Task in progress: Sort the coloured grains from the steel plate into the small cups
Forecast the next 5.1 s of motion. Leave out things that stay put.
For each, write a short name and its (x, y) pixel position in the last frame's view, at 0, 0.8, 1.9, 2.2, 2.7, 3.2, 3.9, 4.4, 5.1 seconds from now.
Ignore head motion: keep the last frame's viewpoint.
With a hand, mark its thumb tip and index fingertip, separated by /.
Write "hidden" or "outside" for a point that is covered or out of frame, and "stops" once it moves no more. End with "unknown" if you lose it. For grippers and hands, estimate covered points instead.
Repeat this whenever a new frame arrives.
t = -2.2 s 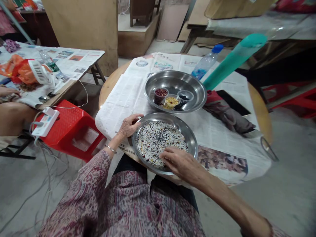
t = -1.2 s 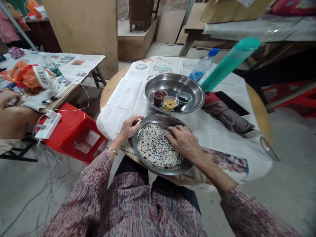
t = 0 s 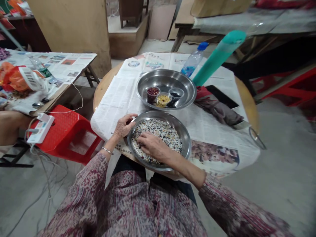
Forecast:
right hand: (142, 145)/(139, 145) (170, 150)/(168, 154) (150, 145)/(144, 143) (167, 151)/(161, 153) (150, 149)/(138, 148) (154, 133)/(149, 133) (156, 131)/(155, 127) (160, 143)/(154, 146) (152, 141)/(147, 139)

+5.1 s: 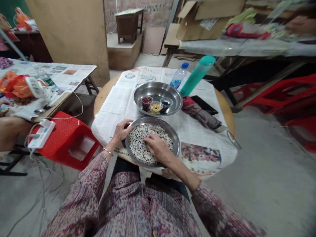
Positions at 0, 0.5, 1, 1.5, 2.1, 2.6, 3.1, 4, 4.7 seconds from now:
pinch of red grains: hidden (148, 140) (150, 101) (144, 99) (144, 101) hidden hidden hidden hidden
right hand: (147, 143)/(143, 143) (150, 142)/(145, 143) (151, 101)/(148, 103) (147, 100)/(145, 102) (146, 100)/(145, 102) (139, 126)/(138, 128) (147, 129)/(144, 128) (148, 144)/(145, 145) (136, 154)/(132, 150)

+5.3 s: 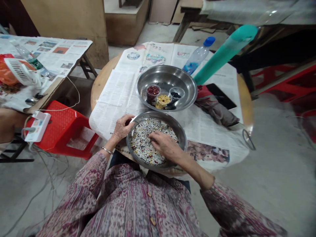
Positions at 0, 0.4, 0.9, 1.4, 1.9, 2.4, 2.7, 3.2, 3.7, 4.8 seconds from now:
pinch of yellow grains: hidden hidden (142, 144) (161, 113) (161, 99) hidden hidden hidden hidden hidden
right hand: (152, 141)/(148, 140) (160, 157)/(156, 159) (146, 145)/(142, 146) (162, 114)/(159, 116) (163, 99)/(160, 100) (160, 99)/(159, 101) (141, 149)/(142, 153) (151, 131)/(148, 128) (153, 156)/(151, 160) (151, 140)/(146, 139)

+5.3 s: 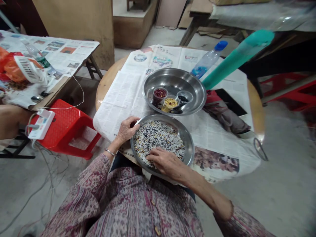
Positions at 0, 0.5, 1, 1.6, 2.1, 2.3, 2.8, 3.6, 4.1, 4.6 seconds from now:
left hand: (138, 125)/(141, 121) (138, 125)/(141, 121) (138, 125)/(141, 121) (141, 125)/(143, 120) (154, 152)/(161, 150) (170, 150)/(178, 147) (160, 144)/(165, 143) (170, 136)/(172, 134) (171, 152)/(178, 149) (156, 154)/(160, 136)
right hand: (154, 161)/(148, 164) (149, 141)/(147, 135) (147, 158)/(142, 160) (174, 150)/(166, 147) (179, 152)/(176, 151) (182, 151)/(177, 150) (183, 151)/(177, 149) (185, 151)/(180, 141) (185, 152)/(184, 139) (185, 152)/(183, 139)

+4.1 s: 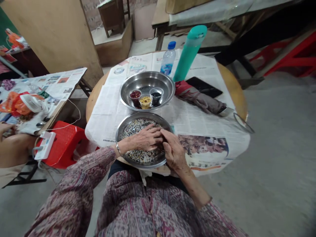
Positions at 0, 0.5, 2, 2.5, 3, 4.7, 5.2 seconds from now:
pinch of black grains: hidden hidden hidden hidden (145, 137) (159, 95) hidden
left hand: (158, 147)/(163, 142) (142, 151)/(144, 134) (138, 136)/(140, 135) (154, 147)/(157, 148) (142, 141)/(145, 142) (159, 92)/(157, 96) (156, 90)/(156, 94)

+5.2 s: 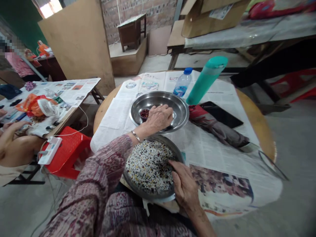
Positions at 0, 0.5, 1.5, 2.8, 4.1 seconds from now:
left hand: (170, 113)/(168, 116) (147, 171)/(146, 172) (167, 171)/(171, 169) (164, 170)/(168, 168) (155, 167)/(159, 169)

